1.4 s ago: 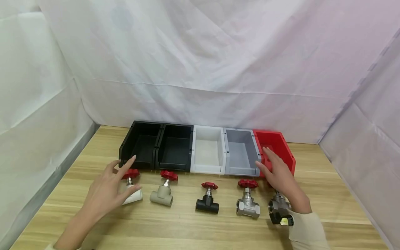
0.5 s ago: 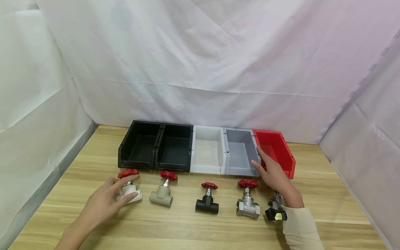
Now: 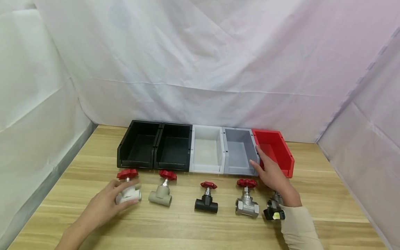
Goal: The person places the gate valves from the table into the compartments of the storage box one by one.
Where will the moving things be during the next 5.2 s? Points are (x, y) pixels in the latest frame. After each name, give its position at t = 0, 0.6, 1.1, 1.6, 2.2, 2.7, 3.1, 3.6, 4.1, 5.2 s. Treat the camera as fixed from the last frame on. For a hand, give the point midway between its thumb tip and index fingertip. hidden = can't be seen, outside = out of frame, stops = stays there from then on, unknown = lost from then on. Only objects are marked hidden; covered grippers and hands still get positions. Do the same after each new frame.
white gate valve with red handwheel: (128, 187) (129, 186) (129, 186) (130, 186) (130, 186) (130, 184) (130, 180) (130, 172) (132, 159) (138, 143)
left hand: (138, 193) (138, 198) (139, 198) (140, 199) (138, 199) (137, 197) (137, 192) (137, 184) (138, 172) (142, 153)

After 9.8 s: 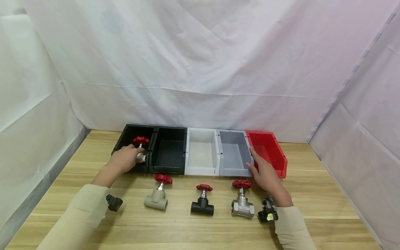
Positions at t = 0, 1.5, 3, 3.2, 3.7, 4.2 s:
left hand: (143, 158) (137, 170) (163, 202) (164, 204) (165, 208) (166, 209)

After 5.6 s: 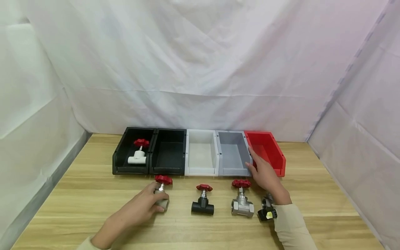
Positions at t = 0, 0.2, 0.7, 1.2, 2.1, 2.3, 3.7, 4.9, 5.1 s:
beige gate valve with red handwheel: (159, 193) (159, 193) (159, 193) (160, 190) (165, 173) (165, 170) (171, 151) stops
left hand: (166, 207) (166, 206) (166, 206) (168, 205) (172, 185) (172, 181) (177, 159) stops

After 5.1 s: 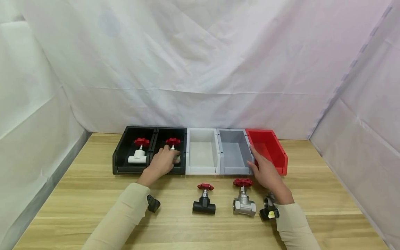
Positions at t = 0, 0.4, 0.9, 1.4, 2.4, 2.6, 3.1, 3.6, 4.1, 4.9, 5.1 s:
left hand: (177, 158) (177, 158) (177, 158) (177, 158) (176, 158) (176, 158) (176, 158) (179, 158) (183, 163) (198, 188) (203, 195)

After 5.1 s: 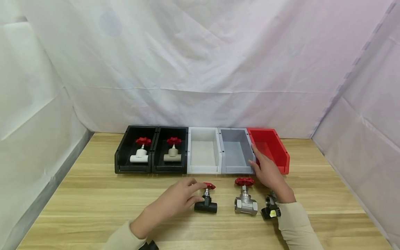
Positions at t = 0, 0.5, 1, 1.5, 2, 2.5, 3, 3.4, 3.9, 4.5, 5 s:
black gate valve with red handwheel: (206, 198) (206, 198) (206, 198) (206, 199) (207, 198) (207, 199) (208, 195) (208, 183) (206, 172) (205, 164) (206, 158)
left hand: (205, 195) (212, 205) (214, 209) (214, 212) (214, 213) (214, 212) (215, 207) (214, 193) (213, 181) (213, 173) (213, 166)

